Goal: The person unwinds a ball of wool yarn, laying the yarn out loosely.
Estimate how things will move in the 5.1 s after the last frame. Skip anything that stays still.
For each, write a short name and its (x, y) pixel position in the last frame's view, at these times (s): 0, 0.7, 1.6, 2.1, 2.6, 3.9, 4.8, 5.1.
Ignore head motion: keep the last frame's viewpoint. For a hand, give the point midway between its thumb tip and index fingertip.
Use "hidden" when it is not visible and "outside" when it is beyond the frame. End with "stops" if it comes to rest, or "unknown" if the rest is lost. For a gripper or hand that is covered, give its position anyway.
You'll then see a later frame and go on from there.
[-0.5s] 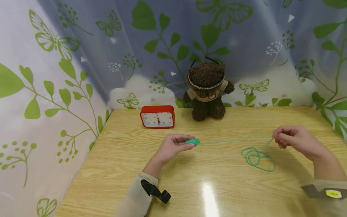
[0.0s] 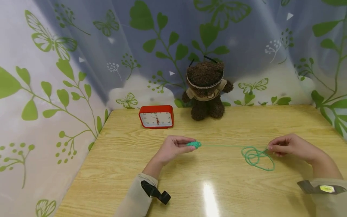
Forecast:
ball of green wool yarn: (194, 145) (197, 148) (197, 148) (199, 150) (198, 152) (194, 145) (194, 147) (193, 144)
right hand: (265, 146) (254, 137) (211, 147) (203, 154) (209, 147) (216, 150) (226, 141) (229, 139)

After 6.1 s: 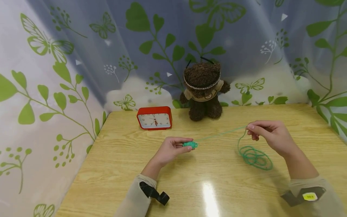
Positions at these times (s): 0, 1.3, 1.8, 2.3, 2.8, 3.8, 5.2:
right hand: (245, 128) (255, 136) (254, 141) (228, 133) (204, 149) (213, 141) (224, 137)

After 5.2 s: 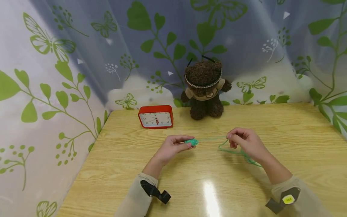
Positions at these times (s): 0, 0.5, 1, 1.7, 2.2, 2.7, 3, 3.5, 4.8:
ball of green wool yarn: (191, 142) (190, 141) (190, 140) (190, 139) (189, 138) (189, 137) (189, 138) (189, 139) (187, 136)
left hand: (191, 139) (191, 139) (189, 138) (190, 137) (188, 136) (187, 134) (187, 135) (188, 136) (185, 133)
right hand: (225, 135) (232, 131) (243, 123) (252, 119) (253, 119) (256, 119) (260, 119) (264, 117) (267, 124)

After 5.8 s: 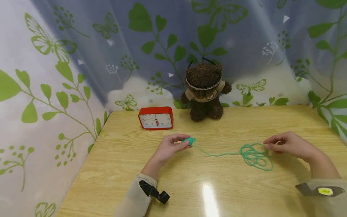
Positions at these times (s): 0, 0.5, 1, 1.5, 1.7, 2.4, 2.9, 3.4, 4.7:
right hand: (260, 142) (228, 137) (203, 146) (199, 152) (203, 148) (216, 135) (221, 138) (228, 133) (230, 129)

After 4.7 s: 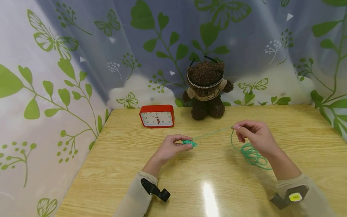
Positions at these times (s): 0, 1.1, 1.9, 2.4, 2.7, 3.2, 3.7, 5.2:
ball of green wool yarn: (189, 143) (185, 135) (190, 142) (189, 145) (187, 144) (183, 138) (185, 138) (189, 142)
left hand: (191, 141) (185, 133) (190, 140) (190, 143) (189, 142) (185, 136) (186, 136) (190, 141)
right hand: (231, 128) (239, 127) (247, 120) (253, 117) (257, 116) (273, 112) (263, 130) (223, 136)

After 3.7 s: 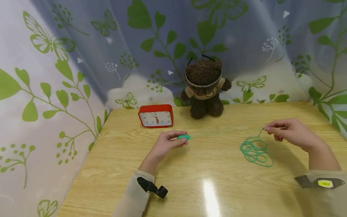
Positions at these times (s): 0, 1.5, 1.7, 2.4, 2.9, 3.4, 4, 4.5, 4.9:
ball of green wool yarn: (184, 137) (188, 142) (189, 142) (190, 142) (190, 141) (189, 141) (187, 141) (185, 139) (181, 133)
left hand: (185, 135) (189, 140) (189, 141) (191, 141) (190, 140) (190, 138) (188, 140) (186, 135) (182, 131)
right hand: (261, 128) (221, 134) (210, 141) (207, 147) (217, 138) (222, 131) (222, 134) (222, 136) (221, 139)

